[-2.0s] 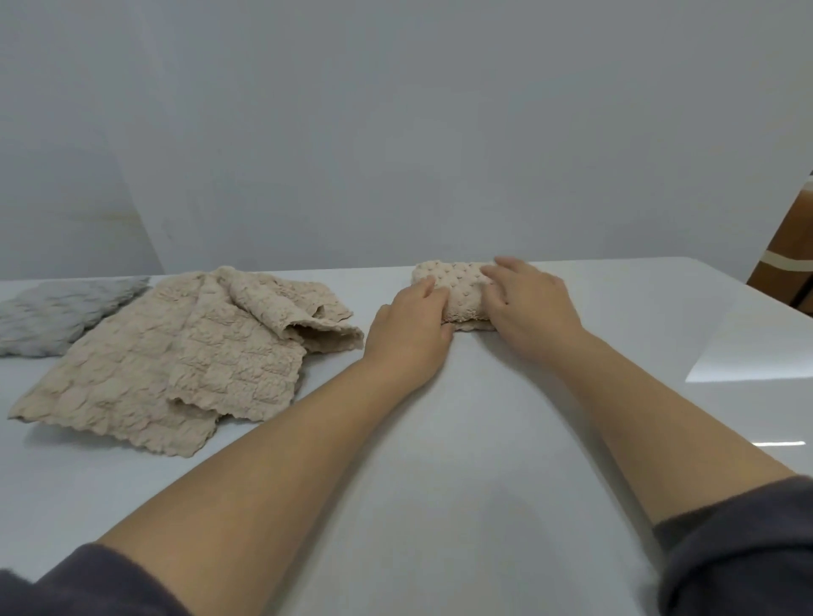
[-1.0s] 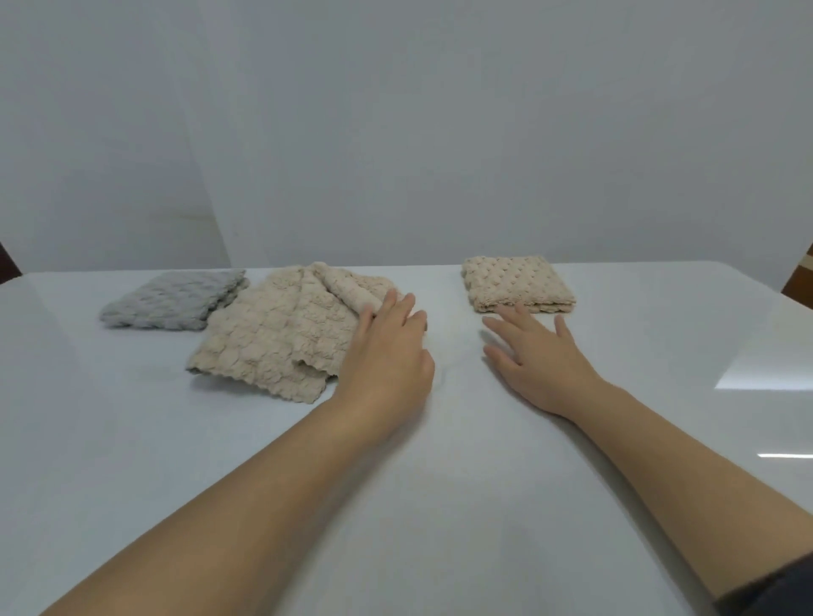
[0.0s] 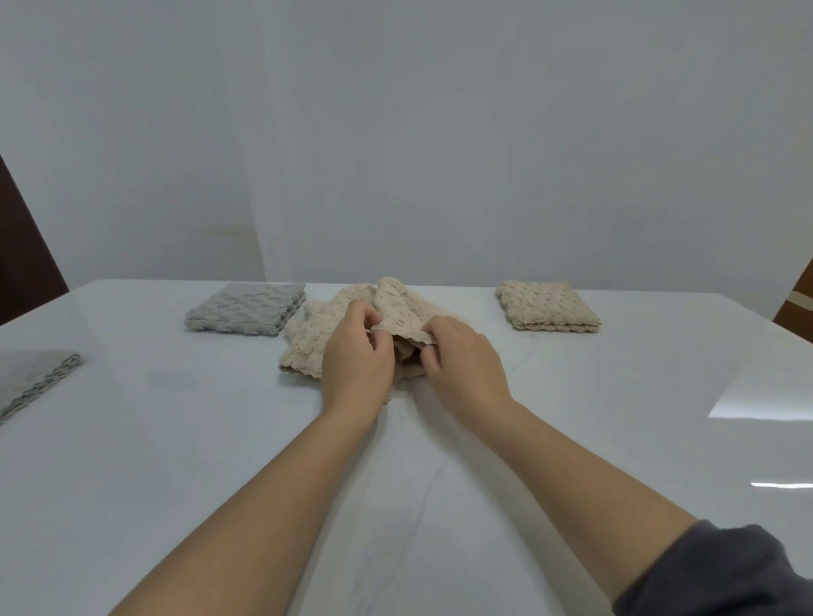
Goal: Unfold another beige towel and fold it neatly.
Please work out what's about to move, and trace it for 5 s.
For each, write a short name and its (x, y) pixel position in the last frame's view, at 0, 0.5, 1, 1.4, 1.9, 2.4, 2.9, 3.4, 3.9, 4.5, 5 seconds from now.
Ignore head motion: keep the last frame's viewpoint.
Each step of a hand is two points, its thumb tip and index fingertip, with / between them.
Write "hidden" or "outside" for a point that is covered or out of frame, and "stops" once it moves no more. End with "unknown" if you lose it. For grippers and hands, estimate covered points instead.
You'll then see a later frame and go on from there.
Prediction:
beige textured towel: (404, 325) (426, 338) (447, 384) (437, 358) (422, 365) (425, 586) (420, 541) (421, 542) (407, 543) (419, 538) (406, 533)
left hand: (373, 330)/(380, 326) (362, 309)/(378, 321) (410, 360)/(374, 349) (247, 279)/(272, 298) (258, 356)/(249, 383) (272, 597)/outside (411, 499)/(387, 434) (404, 447)/(398, 396) (320, 465)/(304, 417) stops
right hand: (433, 342)/(429, 346) (479, 291)/(453, 275) (567, 233)/(522, 220) (586, 236)/(549, 249) (580, 364)/(575, 368) (587, 547)/outside (429, 494)/(439, 432) (437, 481)/(448, 423) (438, 473)/(447, 423) (491, 444)/(502, 404) (458, 539)/(466, 463)

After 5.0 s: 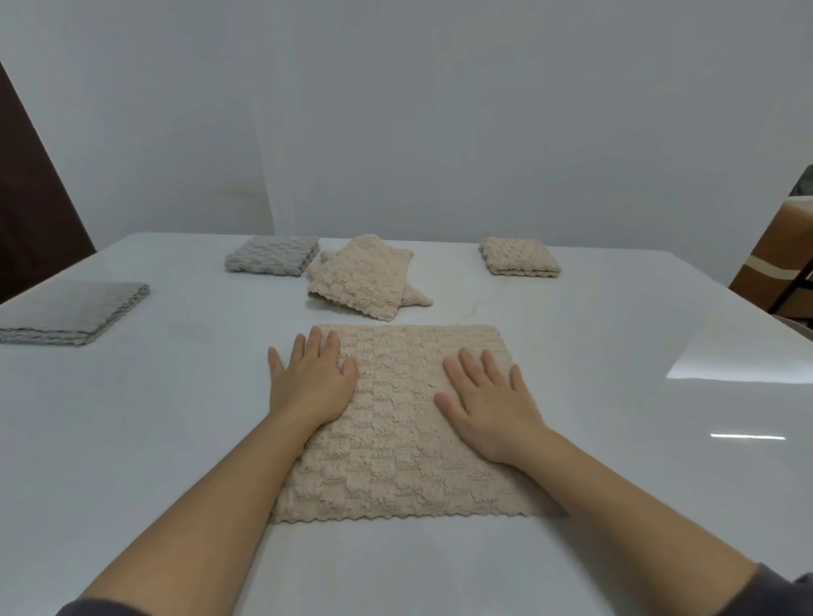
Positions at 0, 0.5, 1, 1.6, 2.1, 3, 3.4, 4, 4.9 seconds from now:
beige textured towel: (404, 413) (427, 412) (409, 413) (410, 414) (418, 425) (421, 414) (419, 401) (416, 388) (420, 382)
left hand: (346, 355)/(331, 327) (418, 379)/(403, 333) (369, 419)/(347, 373) (367, 421)/(345, 376) (402, 513)/(392, 480) (304, 427)/(312, 431) (323, 367)/(321, 372) (330, 353)/(326, 342) (328, 352)/(332, 344)
right hand: (439, 391)/(447, 353) (447, 390)/(459, 353) (448, 390)/(458, 352) (439, 433)/(440, 385) (476, 461)/(466, 407) (537, 412)/(524, 421) (512, 354)/(531, 377) (490, 346)/(491, 346) (495, 343)/(503, 340)

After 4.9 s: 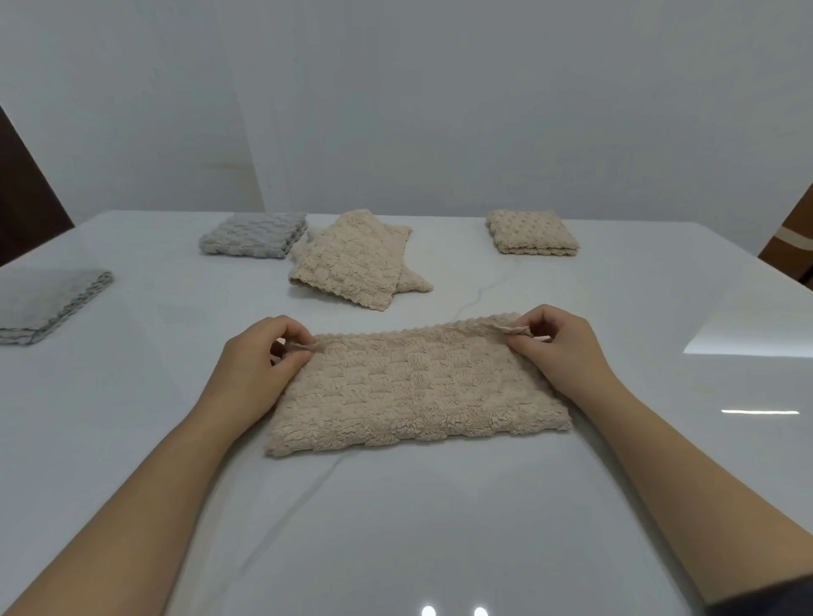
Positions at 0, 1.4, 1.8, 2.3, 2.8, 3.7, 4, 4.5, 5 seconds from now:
beige textured towel: (417, 385) (409, 363) (414, 378) (406, 387) (405, 388) (396, 387) (384, 389) (392, 388) (398, 388)
left hand: (309, 352)/(312, 343) (282, 302)/(281, 313) (278, 303)/(286, 322) (294, 332)/(279, 321) (383, 369)/(373, 328) (332, 371)/(318, 333) stops
right hand: (504, 337)/(514, 335) (524, 301)/(523, 314) (523, 307)/(526, 328) (513, 332)/(516, 322) (425, 376)/(433, 333) (426, 377)/(432, 334) (386, 362)/(395, 316) (418, 369)/(433, 326) (455, 369)/(472, 331)

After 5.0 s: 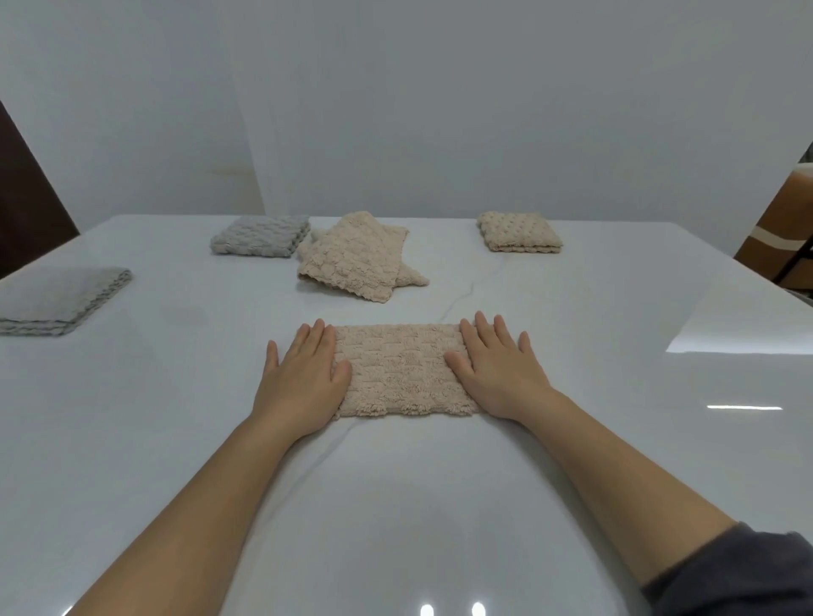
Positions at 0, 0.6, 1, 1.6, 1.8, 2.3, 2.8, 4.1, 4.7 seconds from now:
beige textured towel: (400, 370) (426, 364) (405, 371) (380, 366) (396, 371) (394, 369) (392, 368) (452, 363) (431, 373)
left hand: (340, 355)/(326, 321) (428, 348)/(409, 312) (354, 347)/(332, 313) (347, 354)/(325, 320) (344, 353)/(323, 320) (312, 340)/(307, 331) (326, 333)/(289, 312) (426, 358)/(429, 324) (397, 326)/(397, 297)
right hand: (451, 351)/(465, 319) (449, 349)/(465, 317) (450, 349)/(466, 317) (375, 361)/(385, 322) (419, 353)/(433, 320) (401, 345)/(417, 307) (393, 357)/(409, 319) (468, 327)/(465, 335) (434, 349)/(439, 313)

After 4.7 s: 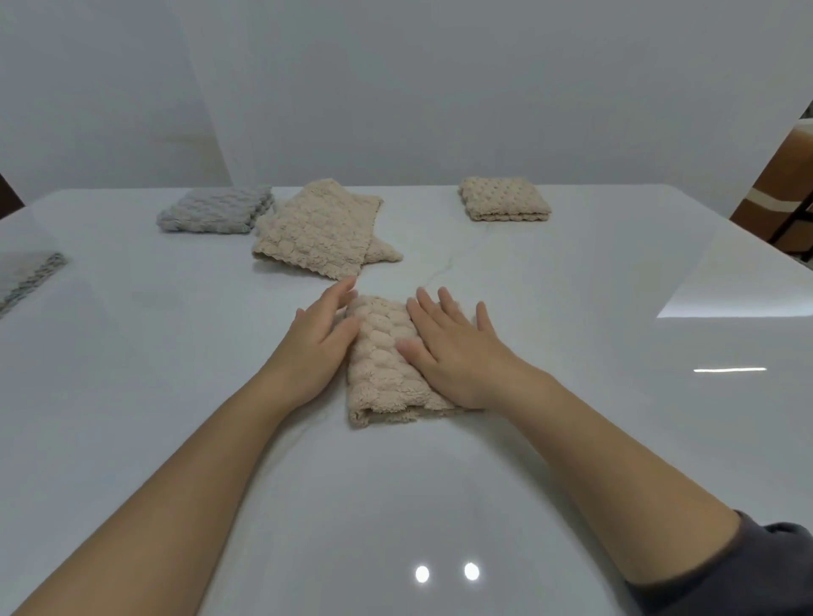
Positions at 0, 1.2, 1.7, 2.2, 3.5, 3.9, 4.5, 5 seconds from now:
beige textured towel: (400, 362) (381, 404) (370, 407) (394, 400) (391, 399) (391, 409) (385, 408) (369, 402)
left hand: (358, 311)/(361, 276) (329, 393)/(321, 360) (297, 410)/(263, 362) (377, 370)/(373, 325) (373, 368)/(364, 324) (374, 370)/(365, 324) (350, 359)/(337, 307) (347, 391)/(329, 339)
right hand: (403, 335)/(410, 293) (365, 363)/(353, 317) (381, 345)/(382, 304) (460, 321)/(442, 303) (412, 408)/(428, 347) (445, 415)/(441, 355) (417, 361)/(419, 303) (376, 395)/(389, 341)

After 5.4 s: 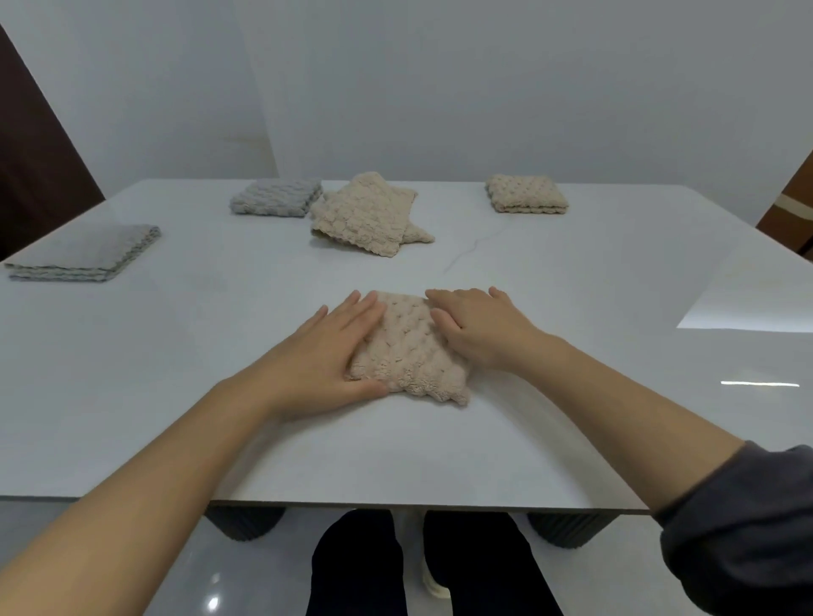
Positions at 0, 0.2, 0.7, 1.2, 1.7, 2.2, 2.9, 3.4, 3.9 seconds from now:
beige textured towel: (406, 345) (397, 342) (393, 338) (391, 340) (380, 339) (397, 342) (516, 299) (688, 272) (774, 272)
left hand: (390, 383)/(385, 296) (350, 346)/(342, 270) (380, 321)/(367, 285) (374, 325)/(361, 289) (348, 326)/(339, 290) (361, 310)/(359, 311) (474, 285)/(476, 288) (649, 263)/(615, 231) (734, 256)/(698, 230)
right hand: (438, 304)/(433, 303) (450, 303)/(443, 298) (401, 324)/(407, 285) (403, 324)/(409, 288) (403, 319)/(409, 280) (431, 301)/(449, 260) (550, 282)/(542, 289) (740, 255)/(732, 248) outside

